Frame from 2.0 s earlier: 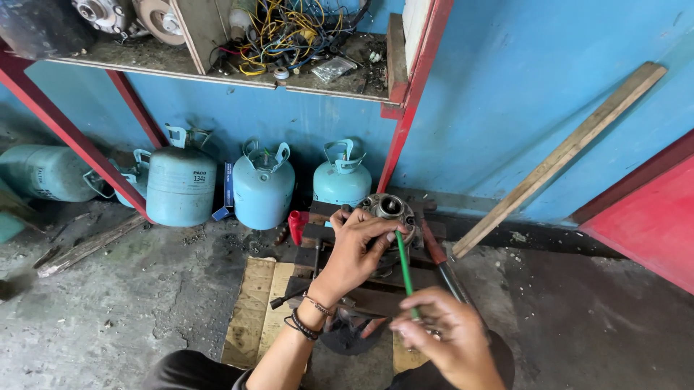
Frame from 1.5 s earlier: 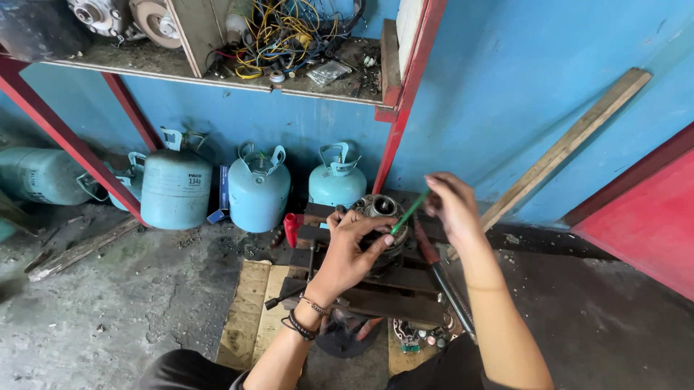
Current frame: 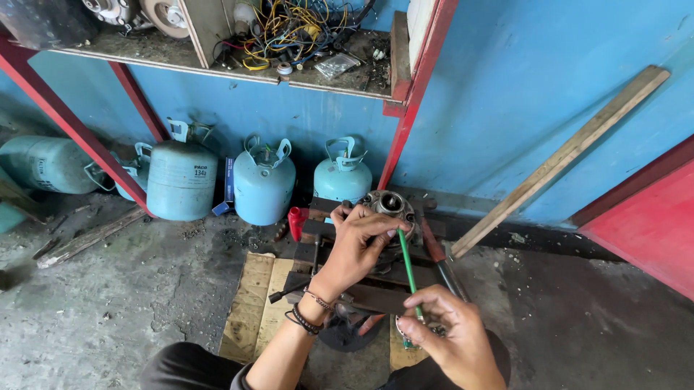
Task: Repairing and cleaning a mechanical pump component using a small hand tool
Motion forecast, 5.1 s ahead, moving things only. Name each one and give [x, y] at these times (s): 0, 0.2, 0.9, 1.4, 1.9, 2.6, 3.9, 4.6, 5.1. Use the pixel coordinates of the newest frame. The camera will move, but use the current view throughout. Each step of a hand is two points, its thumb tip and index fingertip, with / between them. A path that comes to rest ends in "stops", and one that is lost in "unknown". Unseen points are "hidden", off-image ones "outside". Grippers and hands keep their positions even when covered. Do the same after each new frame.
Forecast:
green L-shaped hex wrench: [410, 271] [395, 273] [418, 209] [406, 197] [438, 226] [412, 271] [405, 199] [438, 240] [411, 271]
left hand: [393, 236]/[408, 231] [388, 242]/[409, 234] [399, 233]/[402, 217] [402, 231]/[406, 211] [396, 229]/[406, 213] [398, 235]/[405, 228] [402, 233]/[402, 215] [398, 234]/[403, 224] [397, 235]/[404, 228]
right hand: [401, 330]/[404, 309] [376, 333]/[381, 319] [440, 177]/[439, 176] [410, 159]/[407, 153] [483, 227]/[481, 231] [410, 324]/[423, 310] [405, 160]/[402, 158] [482, 262]/[478, 258] [407, 327]/[410, 306]

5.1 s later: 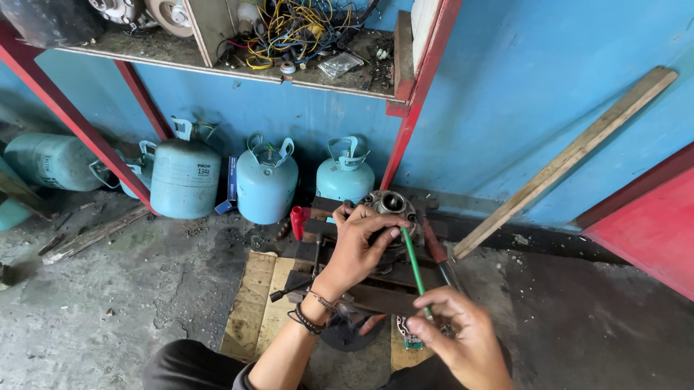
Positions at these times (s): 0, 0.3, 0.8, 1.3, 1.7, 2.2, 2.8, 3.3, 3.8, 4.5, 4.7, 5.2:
green L-shaped hex wrench: [415, 270] [418, 265] [420, 204] [412, 198] [437, 221] [420, 269] [425, 260] [415, 203] [410, 200] [430, 255] [425, 268] [416, 272]
left hand: [401, 234]/[408, 227] [399, 235]/[406, 226] [404, 232]/[404, 218] [405, 233]/[403, 216] [399, 227]/[403, 214] [402, 234]/[411, 227] [401, 235]/[410, 227] [400, 233]/[400, 215] [406, 233]/[403, 214] [403, 234]/[409, 225] stops
right hand: [410, 326]/[413, 304] [428, 320]/[425, 296] [438, 170]/[437, 170] [417, 154]/[415, 154] [480, 210]/[476, 213] [425, 326]/[426, 308] [450, 312]/[444, 297] [431, 168]/[426, 165] [417, 158]/[417, 154] [452, 292]/[461, 286] [429, 314]/[444, 303] [413, 329]/[422, 314]

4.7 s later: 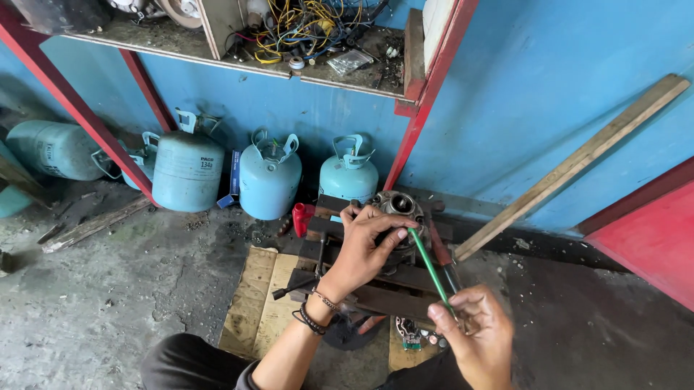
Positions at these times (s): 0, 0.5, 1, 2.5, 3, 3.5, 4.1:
green L-shaped hex wrench: [432, 270] [423, 273] [436, 264] [440, 257] [416, 277] [432, 215] [417, 201]
right hand: [434, 316]/[450, 305] [418, 331]/[427, 316] [456, 316]/[457, 302] [466, 297]/[469, 286] [404, 338]/[411, 320] [462, 189]/[462, 187] [420, 161]/[419, 154]

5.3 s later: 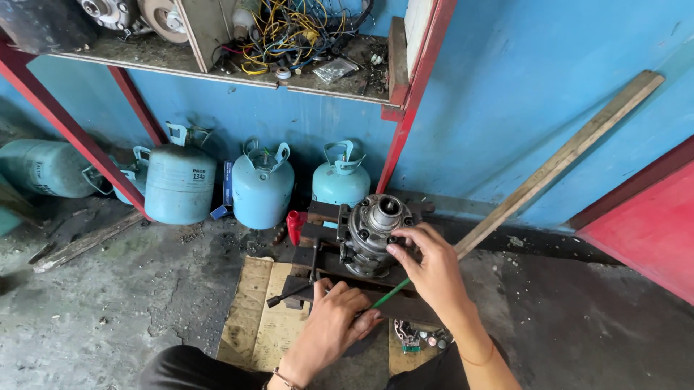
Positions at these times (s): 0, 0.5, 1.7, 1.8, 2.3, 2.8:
green L-shaped hex wrench: [388, 295] [391, 297] [385, 312] [383, 310] stops
long dark bolt: [399, 241] [408, 224] [449, 258] [441, 266] [421, 278] [420, 279]
left hand: [379, 314]/[365, 321] [378, 319]/[364, 322] [366, 333]/[355, 344] [365, 333]/[356, 345] [359, 332]/[343, 349] [359, 334]/[343, 350]
right hand: [390, 250]/[393, 235] [402, 232]/[404, 216] [462, 272]/[477, 266] [444, 277]/[459, 272] [416, 308]/[424, 301] [409, 318]/[420, 312]

